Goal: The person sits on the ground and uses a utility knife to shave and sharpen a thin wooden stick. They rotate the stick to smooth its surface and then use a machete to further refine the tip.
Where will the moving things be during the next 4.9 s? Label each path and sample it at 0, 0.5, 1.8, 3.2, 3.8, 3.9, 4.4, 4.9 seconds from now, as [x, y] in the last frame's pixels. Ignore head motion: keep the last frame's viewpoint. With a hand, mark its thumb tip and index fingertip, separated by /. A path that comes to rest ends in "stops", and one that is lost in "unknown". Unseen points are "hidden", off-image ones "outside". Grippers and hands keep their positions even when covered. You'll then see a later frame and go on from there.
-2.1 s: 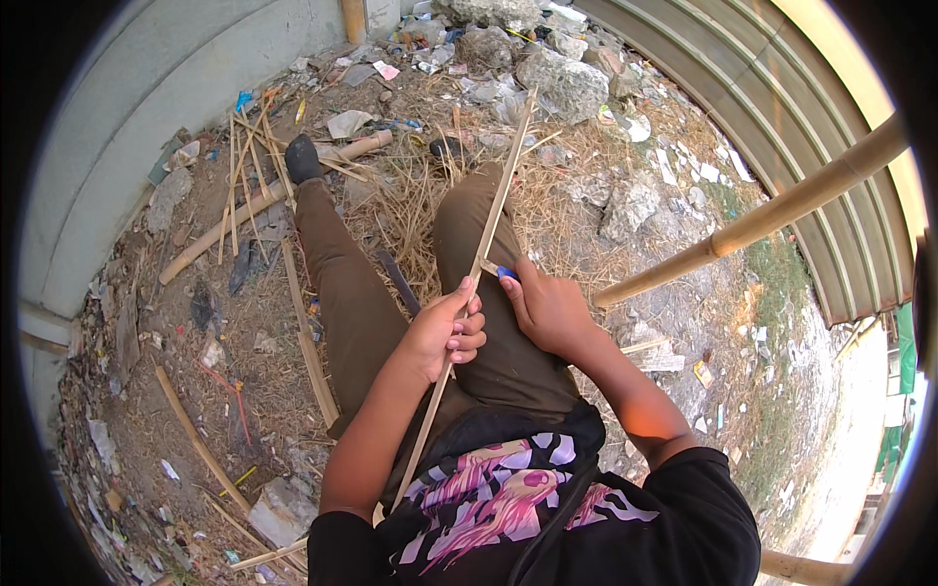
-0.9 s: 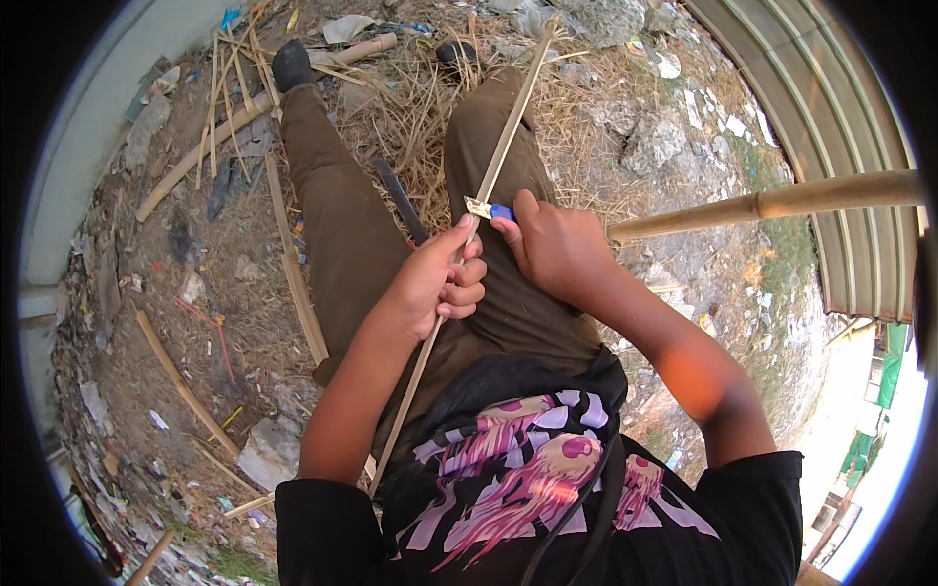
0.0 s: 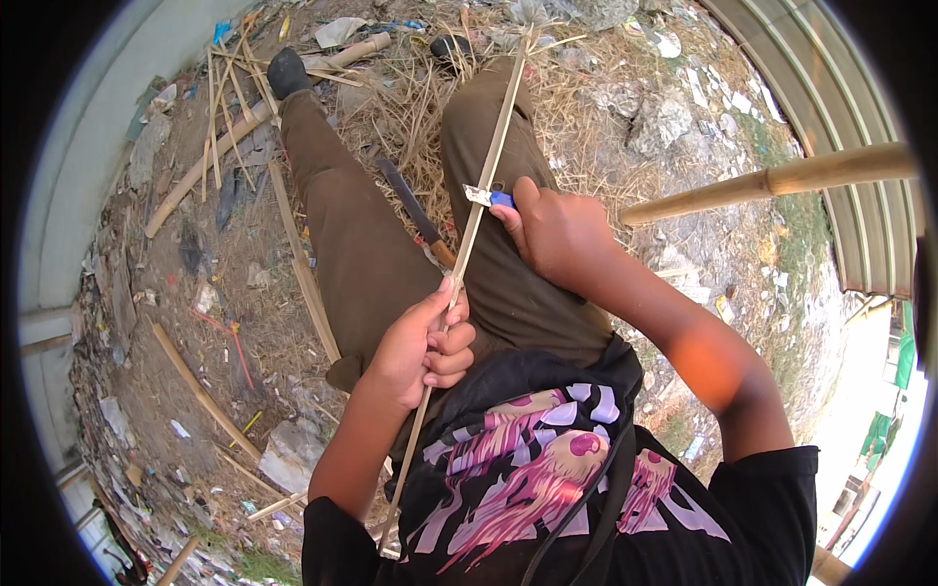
thin bamboo stick: [456, 284] [428, 350] [399, 372] [473, 240] [486, 228] [486, 233] [479, 231] [469, 245]
blue utility knife: [504, 201] [504, 195] [529, 163] [510, 189] [517, 197] [518, 201] [510, 205] [501, 216]
left hand: [442, 276]/[446, 320] [410, 357]/[415, 406] [373, 391]/[383, 430] [461, 231]/[460, 263] [476, 205]/[479, 244] [479, 207]/[481, 247] [469, 212]/[471, 256] [457, 229]/[460, 271]
right hand: [498, 210]/[533, 210] [495, 206]/[534, 210] [537, 169]/[548, 195] [496, 203]/[537, 213] [506, 210]/[543, 214] [507, 213]/[544, 216] [497, 220]/[540, 221] [488, 231]/[534, 227]

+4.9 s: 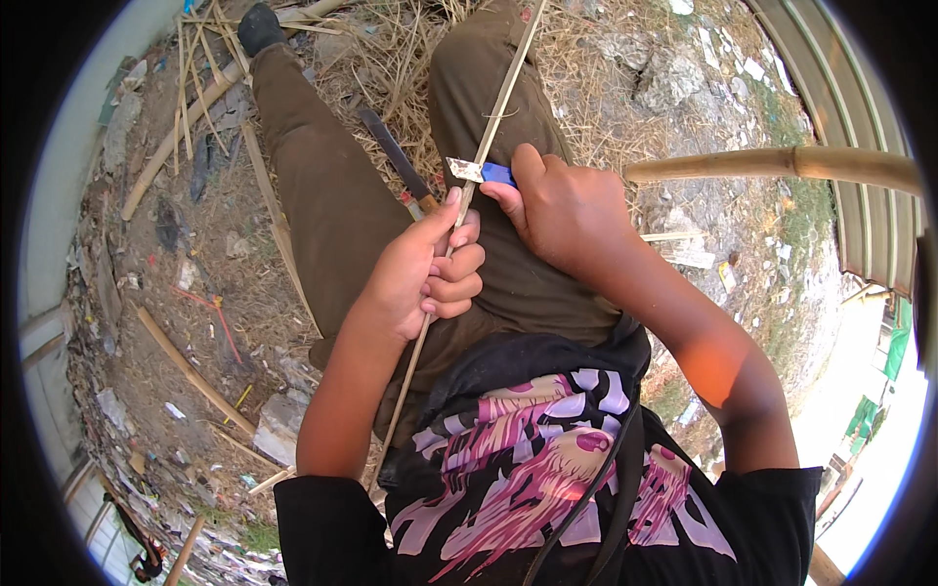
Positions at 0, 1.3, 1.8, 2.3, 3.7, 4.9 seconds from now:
thin bamboo stick: [462, 208] [471, 205] [463, 206] [456, 207] [376, 378] [411, 288]
blue utility knife: [500, 174] [515, 163] [515, 160] [498, 166] [497, 152] [536, 135]
right hand: [485, 191]/[538, 187] [502, 177]/[545, 175] [509, 177]/[546, 173] [491, 183]/[534, 180] [486, 168]/[533, 173] [527, 149]/[554, 159]

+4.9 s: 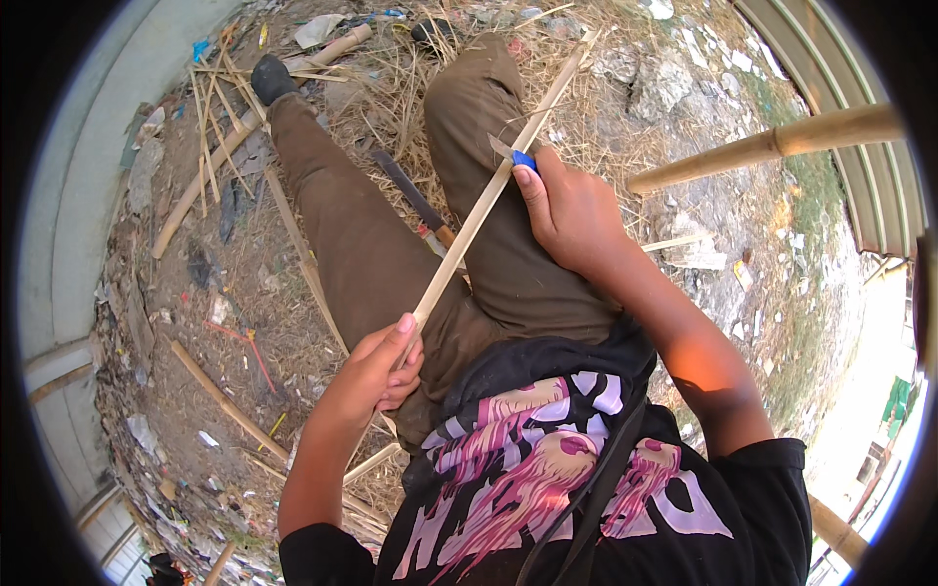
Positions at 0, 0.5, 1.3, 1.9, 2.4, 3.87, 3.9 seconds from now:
thin bamboo stick: [427, 306] [477, 193] [468, 201] [455, 222] [440, 245] [384, 392] [384, 395]
blue utility knife: [525, 161] [510, 172] [505, 185] [493, 201] [486, 211] [478, 205] [477, 205]
left hand: [408, 314]/[409, 360] [476, 180]/[480, 217] [465, 187]/[467, 228] [443, 213]/[452, 252] [427, 251]/[436, 292] [363, 421]/[365, 453] [363, 419]/[366, 451]
right hand: [517, 174]/[544, 180] [506, 184]/[541, 189] [496, 199]/[537, 199] [483, 219]/[526, 210] [479, 225]/[522, 215] [468, 221]/[516, 213] [471, 218]/[518, 210]

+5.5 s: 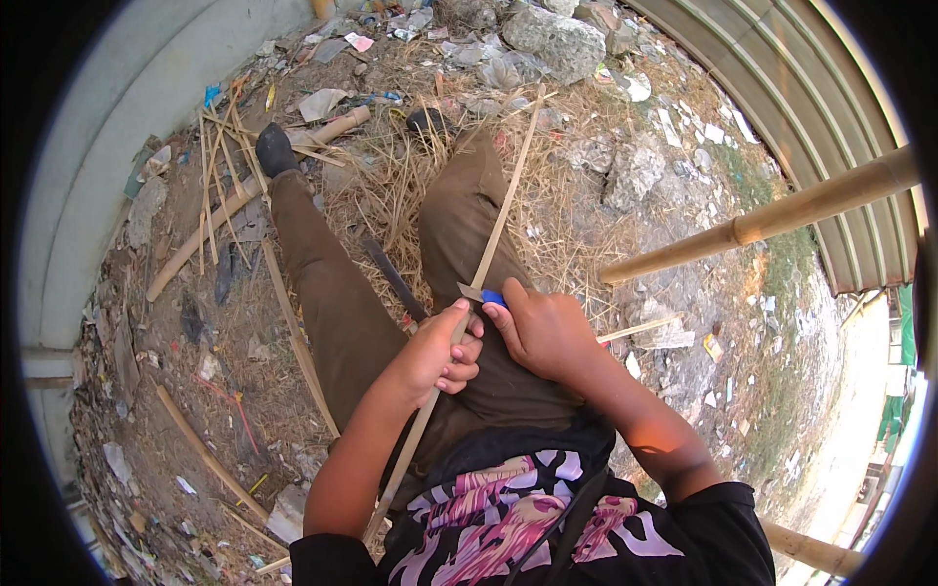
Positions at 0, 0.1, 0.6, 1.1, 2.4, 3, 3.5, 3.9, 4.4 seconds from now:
thin bamboo stick: [466, 312] [467, 305] [455, 316] [441, 364] [402, 397] [461, 293] [440, 329] [429, 354] [376, 473]
blue utility knife: [495, 297] [493, 300] [482, 307] [485, 297] [483, 293] [490, 291] [472, 314] [465, 325] [476, 293]
left hand: [462, 300]/[475, 335] [461, 301]/[471, 335] [449, 320]/[452, 348] [435, 377]/[436, 406] [392, 415]/[396, 447] [467, 295]/[463, 324] [447, 335]/[440, 353] [437, 363]/[430, 389] [370, 505]/[369, 515]
right hand: [488, 309]/[517, 308] [485, 310]/[515, 308] [476, 320]/[509, 314] [475, 320]/[508, 313] [481, 302]/[507, 303] [484, 300]/[513, 303] [465, 328]/[501, 318] [458, 341]/[496, 328] [467, 306]/[505, 307]

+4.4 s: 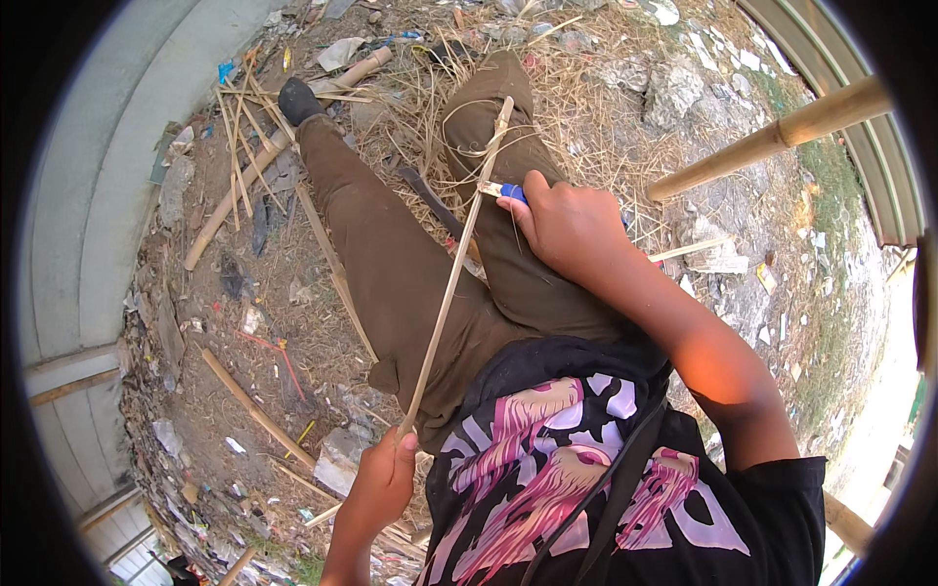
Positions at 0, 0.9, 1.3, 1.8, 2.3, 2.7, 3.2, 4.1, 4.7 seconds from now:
thin bamboo stick: [416, 398] [491, 213] [471, 261] [418, 398] [436, 384] [429, 363] [442, 289] [494, 217] [458, 318]
blue utility knife: [514, 192] [524, 196] [508, 217] [518, 192] [547, 167] [574, 174] [616, 183] [523, 204] [512, 228]
left hand: [408, 434]/[409, 448] [501, 220]/[485, 239] [478, 273]/[470, 299] [417, 434]/[408, 446] [419, 416]/[420, 437] [416, 396]/[411, 417] [443, 314]/[425, 332] [500, 223]/[500, 247] [462, 339]/[460, 366]
right hand: [505, 205]/[547, 206] [517, 210]/[554, 208] [502, 232]/[541, 221] [507, 217]/[549, 214] [543, 178]/[571, 191] [546, 141]/[579, 184] [606, 139]/[624, 192] [515, 217]/[557, 217] [503, 243]/[548, 232]

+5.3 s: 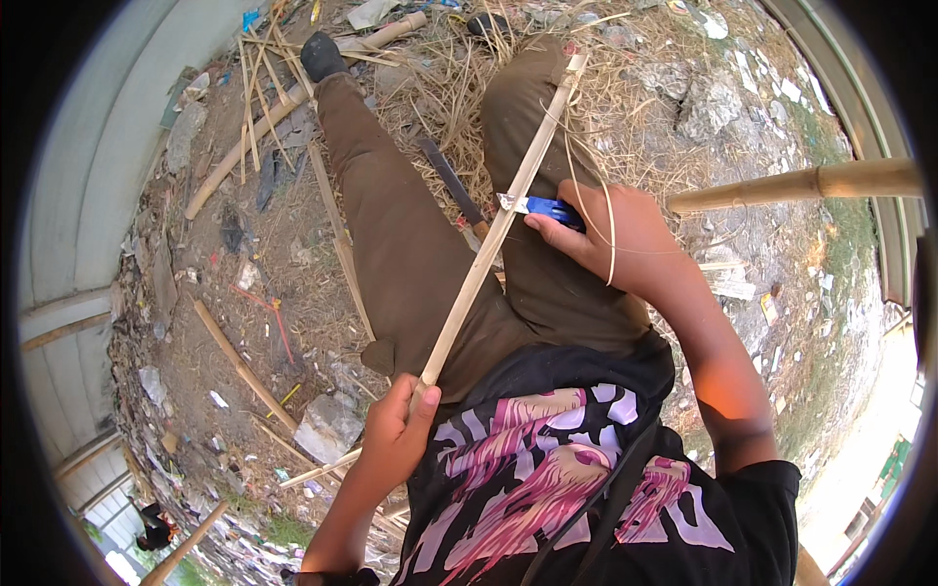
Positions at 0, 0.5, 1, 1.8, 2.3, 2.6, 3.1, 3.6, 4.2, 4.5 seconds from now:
thin bamboo stick: [437, 359] [473, 304] [438, 370] [440, 332] [334, 212] [335, 196] [326, 220] [251, 219] [290, 37] [312, 20]
blue utility knife: [551, 209] [566, 140] [564, 121] [599, 135] hidden hidden hidden hidden hidden hidden
machete with wooden handle: [459, 193] [459, 193] [459, 193] [459, 193] [459, 193] [459, 193] [461, 189] [472, 175] outside [461, 151]
left hand: [435, 392]/[424, 408] [481, 328]/[461, 343] [442, 408]/[430, 415] [428, 372]/[422, 388] [343, 238]/[334, 234] [338, 211]/[328, 203] [313, 246]/[311, 244] [334, 180]/[320, 181] [355, 81]/[343, 67] [357, 73]/[348, 57]
right hand: [549, 223]/[581, 211] [580, 133]/[581, 145] [578, 130]/[584, 137] [585, 145]/[611, 156] [610, 164]/[620, 178] [563, 65]/[573, 69] [498, 241]/[496, 226] [479, 199]/[500, 195] [515, 72]/[534, 94] [486, 198]/[496, 197]

